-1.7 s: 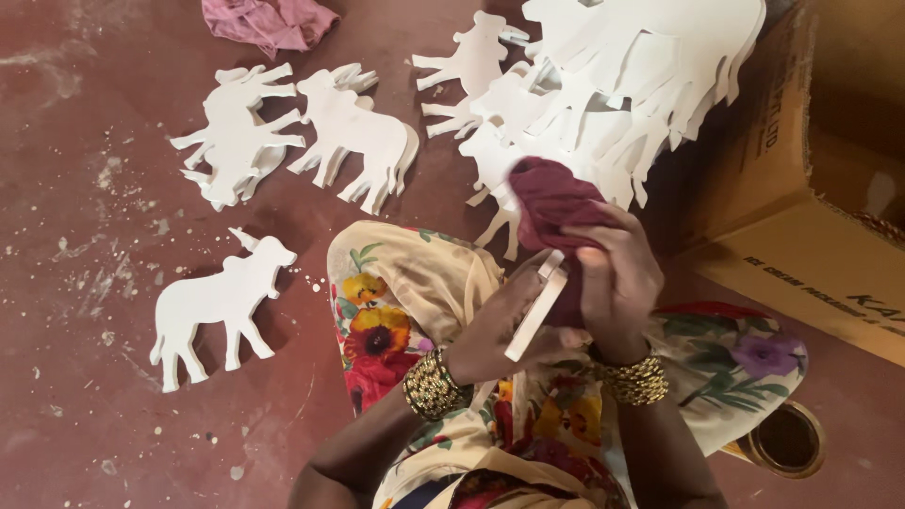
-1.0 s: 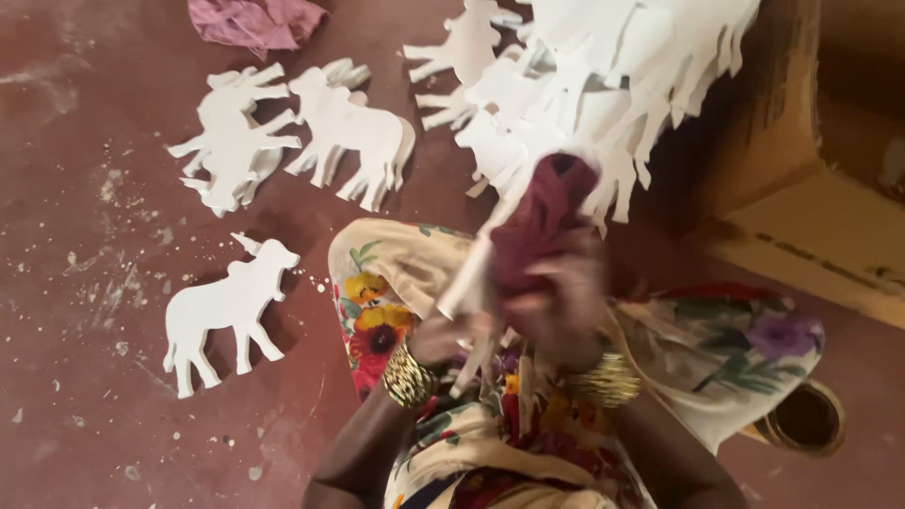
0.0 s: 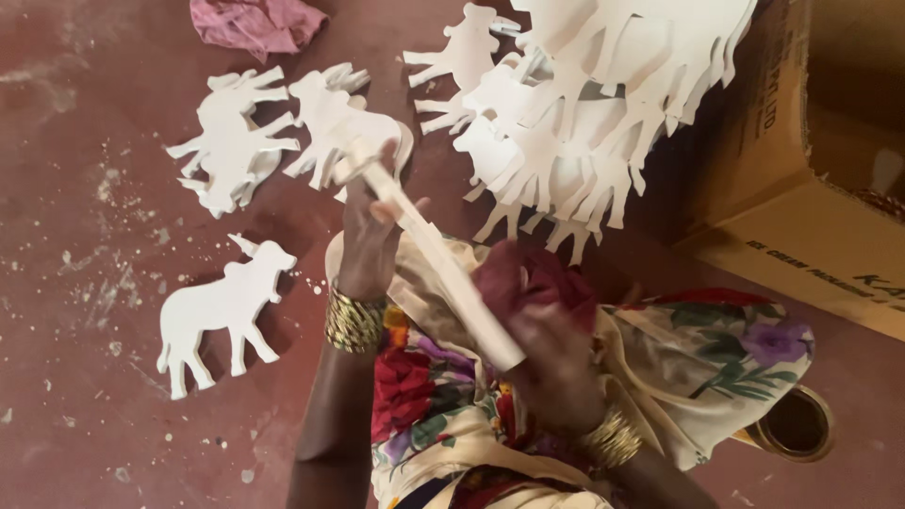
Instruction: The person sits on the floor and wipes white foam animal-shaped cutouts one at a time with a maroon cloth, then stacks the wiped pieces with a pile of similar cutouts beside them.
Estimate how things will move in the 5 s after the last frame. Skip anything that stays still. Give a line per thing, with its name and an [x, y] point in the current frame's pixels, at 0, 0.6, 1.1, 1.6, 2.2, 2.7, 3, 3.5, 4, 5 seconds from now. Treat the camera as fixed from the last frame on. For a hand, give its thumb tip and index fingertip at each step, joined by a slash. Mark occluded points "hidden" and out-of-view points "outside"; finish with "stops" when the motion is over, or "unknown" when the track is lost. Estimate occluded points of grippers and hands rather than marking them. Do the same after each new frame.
maroon cloth: [537, 287] [520, 250] [536, 287] [536, 252] [560, 262] [589, 274] [525, 261] [517, 320] [540, 309] [491, 350]
white foam cow cutout: [431, 254] [466, 313] [448, 295] [466, 315] [503, 346] [506, 324] [463, 325] [504, 261] [480, 273] [359, 246]
left hand: [386, 194]/[382, 166] [486, 265]/[494, 248] [446, 222]/[472, 232] [459, 266]/[522, 217] [568, 348]/[581, 271] [544, 323]/[558, 269] [474, 239]/[519, 234] [524, 237]/[548, 229] [469, 273]/[500, 282] [331, 220]/[375, 188]
right hand: [491, 354]/[508, 323] [526, 261]/[541, 260] [477, 306]/[472, 289] [536, 289]/[547, 234] [583, 275]/[559, 262] [611, 216]/[606, 211] [510, 275]/[513, 256] [452, 376]/[425, 357] [482, 328]/[473, 320] [471, 355]/[483, 304]

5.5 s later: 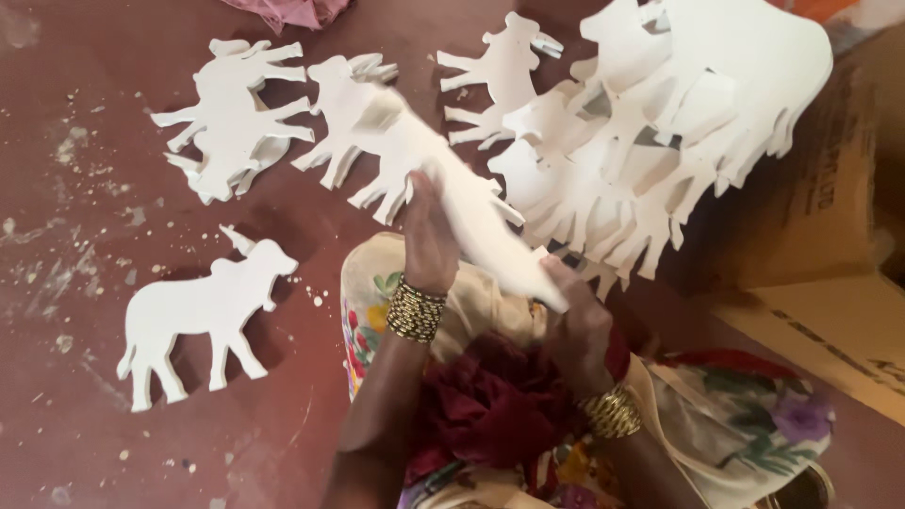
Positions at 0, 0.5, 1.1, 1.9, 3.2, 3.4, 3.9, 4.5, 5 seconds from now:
maroon cloth: [495, 400] [495, 400] [495, 400] [495, 400] [495, 400] [495, 400] [547, 387] [538, 356] [600, 228]
white foam cow cutout: [460, 205] [495, 60] [493, 64] [498, 78] stops
white foam cow cutout: [361, 124] [361, 124] [361, 124] [370, 132] [520, 236] [438, 221] [431, 261] [592, 316] [599, 236]
left hand: [411, 182]/[451, 168] [418, 172]/[437, 151] [416, 195]/[428, 185] [403, 208]/[416, 198] [424, 256]/[426, 214] [325, 245]/[354, 210] [278, 303]/[339, 250] [484, 318]/[557, 254] [530, 243]/[553, 173]
right hand: [553, 280]/[554, 257] [492, 153]/[480, 145] [478, 119]/[468, 115] [427, 154]/[423, 161] [643, 192]/[635, 171] [617, 206]/[631, 182] [546, 417]/[531, 376] [521, 425]/[577, 375] [603, 249]/[612, 214]

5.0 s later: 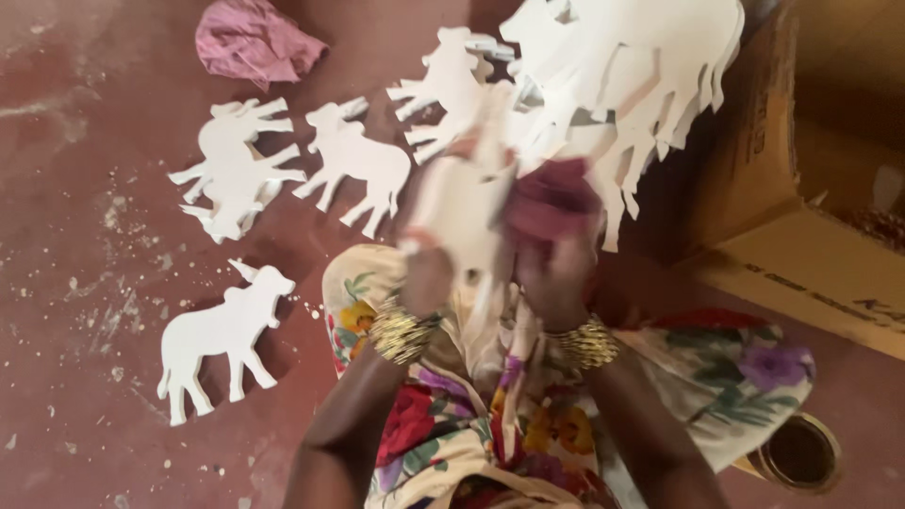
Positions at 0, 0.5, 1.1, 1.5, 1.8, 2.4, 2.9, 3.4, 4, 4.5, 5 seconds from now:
maroon cloth: [549, 209] [507, 189] [493, 196] [544, 200] [535, 220] [545, 231] [500, 199] [509, 195] [594, 213] [501, 277] [518, 306]
white foam cow cutout: [464, 205] [467, 183] [537, 156] [519, 165] [498, 176] [485, 197] [415, 156] [440, 120] [503, 233] [363, 286] [388, 305]
left hand: [422, 222]/[459, 163] [445, 210]/[455, 176] [437, 194]/[477, 133] [532, 189]/[511, 120] [531, 179]/[494, 125] [521, 174]/[474, 133] [471, 170]/[433, 109] [484, 164]/[468, 108] [551, 236]/[512, 164] [466, 269]/[410, 200] [490, 299]/[452, 230]
right hand: [536, 226]/[534, 192] [518, 225]/[522, 181] [521, 222]/[514, 188] [588, 221]/[567, 150] [620, 248]/[565, 147] [602, 198]/[560, 126] [502, 195]/[488, 146] [509, 188]/[501, 151] [653, 284]/[580, 207] [520, 350]/[485, 232] [527, 399]/[508, 273]

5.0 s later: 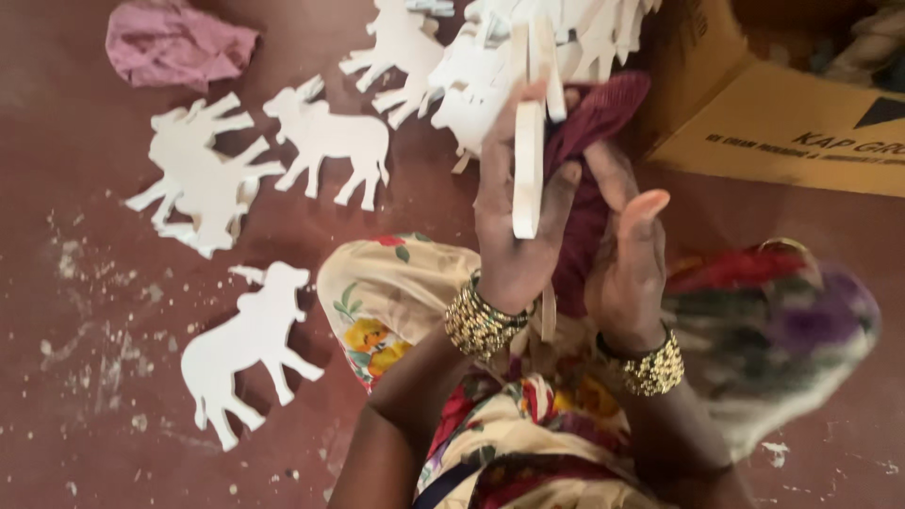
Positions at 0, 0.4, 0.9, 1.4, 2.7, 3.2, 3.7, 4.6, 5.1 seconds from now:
maroon cloth: [584, 177] [564, 86] [530, 103] [473, 225] [630, 140] [512, 165] [454, 242] stops
white foam cow cutout: [530, 156] [536, 113] [488, 113] [383, 140] [459, 114] [443, 116] [392, 125] [365, 50] [382, 53]
left hand: [570, 167]/[533, 107] [559, 113]/[527, 56] [436, 104]/[452, 104] [370, 131]/[326, 108] [389, 155]/[395, 151] [374, 168]/[359, 156] [368, 190]/[363, 177] [454, 213]/[456, 219] [359, 212]/[348, 213]
right hand: [664, 198]/[584, 135] [569, 91]/[561, 46] [538, 109]/[535, 65] [478, 205]/[469, 173] [674, 75]/[650, 71] [516, 167]/[517, 143] [456, 272]/[458, 202] [404, 113]/[403, 108] [421, 130]/[422, 132]

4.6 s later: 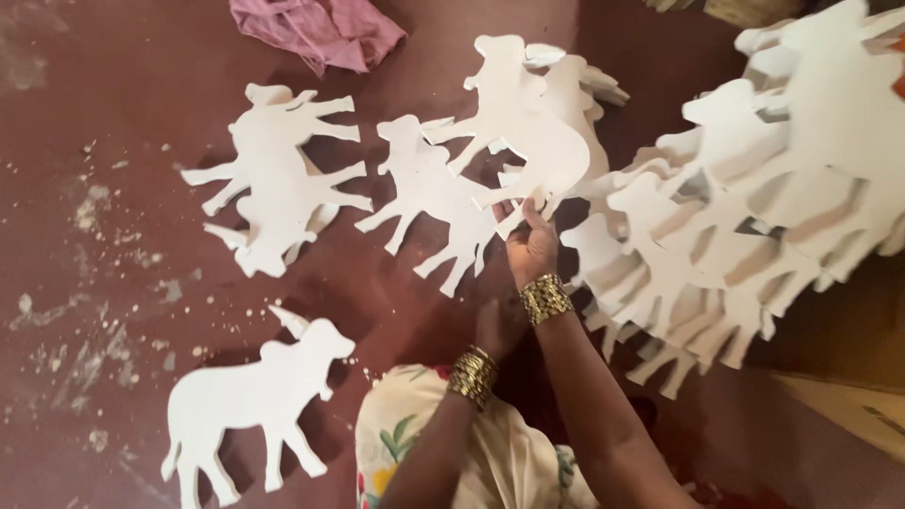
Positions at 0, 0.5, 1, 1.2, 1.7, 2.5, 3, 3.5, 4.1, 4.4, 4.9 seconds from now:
maroon cloth: [523, 365] [523, 365] [523, 365] [523, 365] [523, 365] [523, 365] outside [652, 478] [648, 444] [588, 498] [605, 484]
white foam cow cutout: [436, 191] [436, 191] [437, 190] [433, 194] [457, 265] [470, 365] [564, 380] outside outside outside outside
left hand: [526, 311]/[524, 316] [432, 278]/[417, 267] [417, 275]/[408, 269] [394, 280]/[387, 271] [347, 307]/[386, 268] [367, 372]/[349, 303] [492, 339]/[499, 308] outside/[686, 418] [526, 422]/[589, 359] [633, 439]/[654, 333] [612, 473]/[617, 330]
right hand: [529, 195]/[527, 184] [532, 209]/[529, 207] [491, 216]/[490, 225] [473, 222]/[472, 230] [528, 279]/[515, 282] [541, 382]/[538, 336] outside/[810, 506] [695, 417]/[709, 360] [684, 382]/[712, 339] [609, 440]/[635, 396] [625, 435]/[640, 404]

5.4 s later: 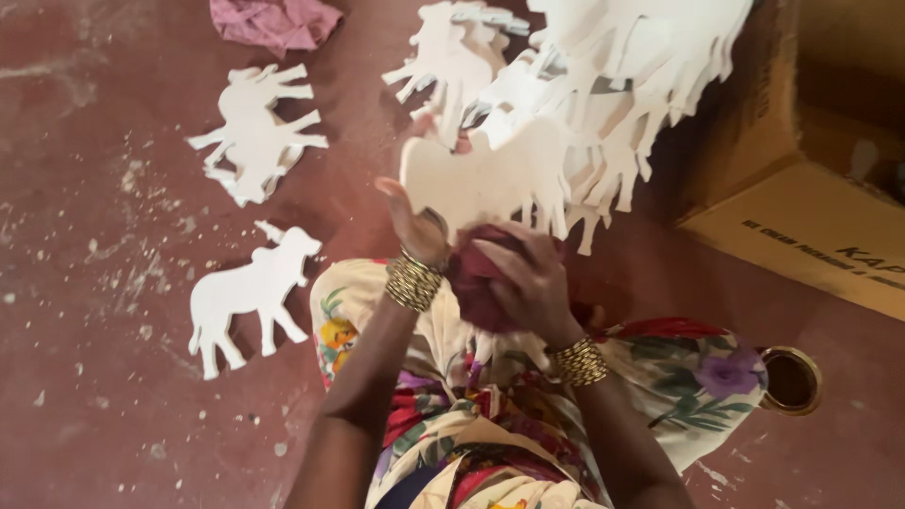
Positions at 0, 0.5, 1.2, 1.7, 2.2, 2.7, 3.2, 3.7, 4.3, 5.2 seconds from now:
maroon cloth: [492, 276] [523, 268] [538, 234] [516, 265] [539, 312] [562, 311] [575, 205] [512, 268] [541, 306] [557, 294]
white foam cow cutout: [484, 177] [413, 144] [444, 217] [471, 189] [578, 206] [550, 188] [570, 136] [533, 178] [562, 180] [522, 189]
left hand: [436, 222]/[412, 156] [321, 193]/[341, 120] [358, 230]/[354, 200] [507, 204]/[469, 149] [447, 181]/[444, 144] [450, 178]/[509, 204] [500, 243]/[518, 231] [474, 238]/[490, 216] [492, 271]/[523, 209] [469, 257]/[480, 237]
right hand: [494, 269]/[484, 241] [546, 254]/[529, 232] [548, 205]/[557, 161] [491, 272]/[513, 218] [579, 288]/[578, 278] [607, 246]/[592, 240] [557, 235]/[564, 205] [511, 281]/[514, 246] [536, 307]/[519, 269] [590, 246]/[588, 193]

